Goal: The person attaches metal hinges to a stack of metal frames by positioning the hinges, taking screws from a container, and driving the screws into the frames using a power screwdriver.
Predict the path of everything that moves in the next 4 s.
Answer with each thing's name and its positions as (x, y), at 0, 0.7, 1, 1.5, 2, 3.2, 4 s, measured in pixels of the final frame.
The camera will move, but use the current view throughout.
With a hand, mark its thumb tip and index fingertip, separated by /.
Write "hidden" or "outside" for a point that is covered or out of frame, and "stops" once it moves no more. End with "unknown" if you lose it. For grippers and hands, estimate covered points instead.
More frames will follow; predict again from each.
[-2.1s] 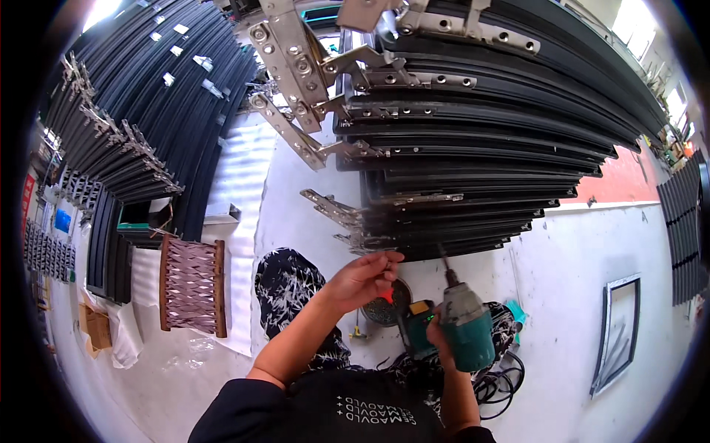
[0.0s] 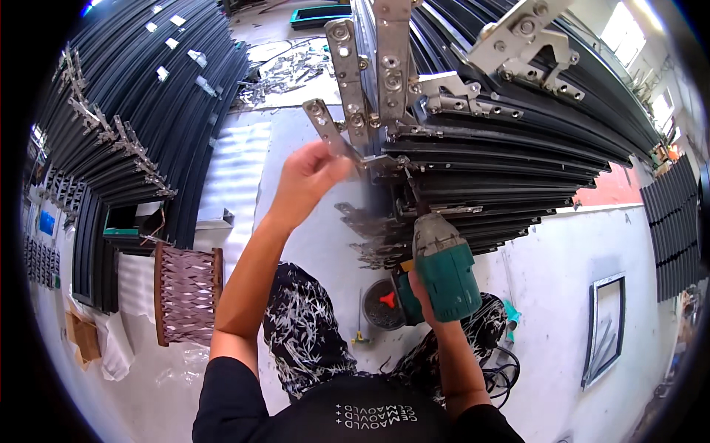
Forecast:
teal cordless power screwdriver: (444, 271) (429, 289) (424, 292) (416, 305) (402, 300) (405, 279) (403, 285)
left hand: (336, 154)/(340, 160) (381, 178)/(374, 175) (376, 190)/(367, 185) (376, 195)/(372, 187) (372, 195)/(377, 183) (372, 184)/(357, 180) (291, 251)/(302, 240)
right hand: (411, 276)/(417, 254) (390, 284)/(407, 260) (391, 284)/(403, 256) (426, 286)/(413, 266) (402, 292)/(416, 275) (413, 275)/(424, 256) (416, 274)/(396, 252)

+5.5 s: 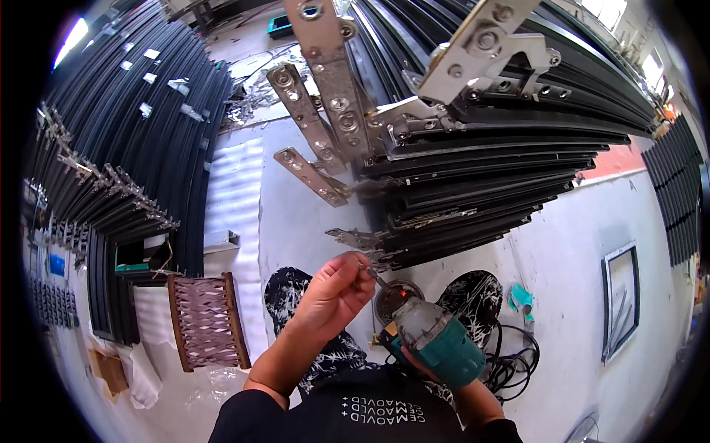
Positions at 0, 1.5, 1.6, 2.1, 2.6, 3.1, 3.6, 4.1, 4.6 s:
teal cordless power screwdriver: (435, 341) (461, 279) (459, 274) (457, 275) (456, 292) (448, 296) (465, 284) (449, 289) (446, 288)
left hand: (348, 260)/(363, 262) (288, 263)/(295, 245) (277, 254)/(283, 238) (365, 194)/(356, 186) (360, 190)/(361, 191) (361, 195)/(359, 200) (359, 194)/(356, 202) (354, 188)/(349, 202) (356, 199)/(350, 188)
right hand: (435, 319)/(403, 313) (430, 286)/(434, 269) (430, 281)/(433, 265) (427, 281)/(430, 261) (435, 286)/(436, 267) (434, 286)/(429, 273) (432, 287)/(433, 268) (416, 282)/(425, 269) (416, 284)/(422, 259)

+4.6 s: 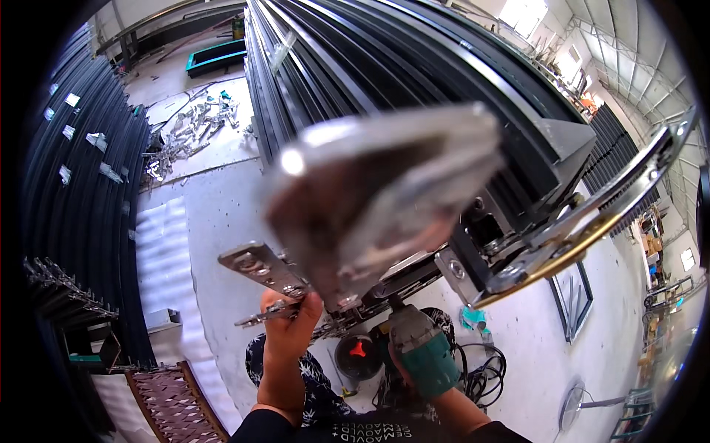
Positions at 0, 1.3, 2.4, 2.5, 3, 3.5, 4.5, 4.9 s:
teal cordless power screwdriver: (422, 351) (421, 339) (422, 341) (423, 341) (420, 341) (424, 341) (414, 334) (420, 326)
left hand: (320, 296)/(312, 286) (313, 278)/(306, 292) (314, 283)/(313, 288) (315, 283)/(315, 287) (315, 284)/(313, 290) (313, 282)/(310, 288) (310, 273)/(307, 283) (308, 272)/(306, 282)
right hand: (390, 352)/(392, 330) (427, 332)/(433, 317) (432, 334)/(434, 314) (434, 332)/(435, 315) (430, 333)/(431, 319) (426, 335)/(430, 318) (393, 336)/(418, 305) (386, 341)/(388, 331)

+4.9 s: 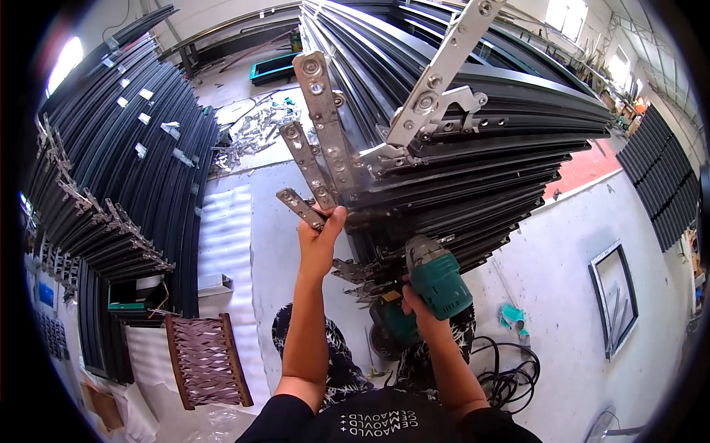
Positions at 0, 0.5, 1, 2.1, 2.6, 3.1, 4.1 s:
teal cordless power screwdriver: (436, 280) (435, 279) (437, 283) (427, 284) (427, 283) (429, 283) (420, 284)
right hand: (404, 290)/(407, 282) (403, 294)/(431, 262) (405, 292)/(409, 286) (395, 291)/(397, 284) (394, 289)/(396, 284) (397, 290)/(400, 285) (392, 294)/(395, 279)

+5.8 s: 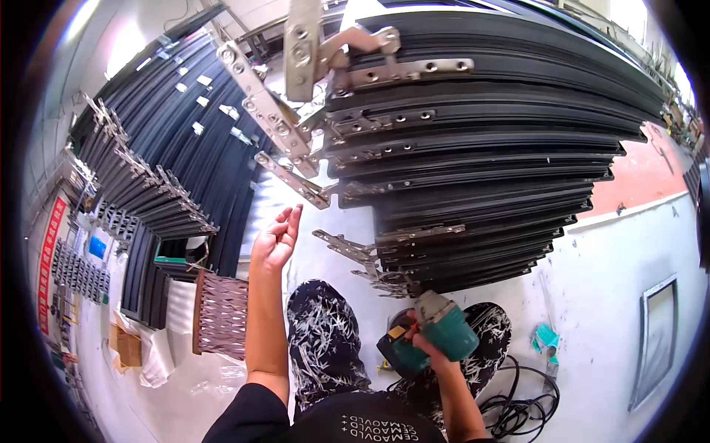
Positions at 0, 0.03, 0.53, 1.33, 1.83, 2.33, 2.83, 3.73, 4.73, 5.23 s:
teal cordless power screwdriver: (442, 328) (446, 325) (490, 316) (448, 277) (439, 278) (447, 286) (448, 290) (446, 294) (451, 295) (461, 294)
left hand: (279, 221)/(281, 208) (286, 222)/(290, 208) (395, 314)/(392, 309) (312, 175)/(330, 173) (325, 178)/(331, 177) (331, 182)/(333, 183) (328, 184)/(330, 189) (335, 190)/(333, 190) stops
right hand: (414, 340)/(416, 312) (417, 338)/(419, 312) (449, 318)/(471, 287) (420, 283)/(424, 265) (414, 279)/(432, 250) (414, 281)/(424, 258) (416, 288)/(423, 266) (422, 288)/(431, 268) (425, 292)/(435, 272) (431, 292)/(440, 273)

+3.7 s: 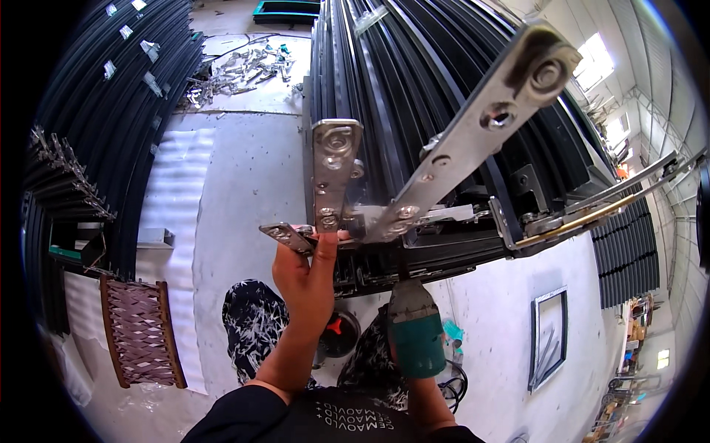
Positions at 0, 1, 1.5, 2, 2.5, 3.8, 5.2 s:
teal cordless power screwdriver: (415, 330) (417, 329) (420, 324) (417, 326) (424, 330) (416, 314) (431, 333)
left hand: (328, 236)/(321, 234) (327, 236)/(321, 239) (325, 233)/(320, 233) (328, 236)/(319, 237) (327, 235)/(321, 239) (322, 223)/(318, 224) (337, 248)/(336, 252)
right hand: (390, 324)/(395, 303) (391, 326)/(397, 305) (389, 321)/(397, 303) (375, 317)/(378, 304) (384, 327)/(389, 319) (379, 311)/(381, 303) (396, 333)/(403, 325)

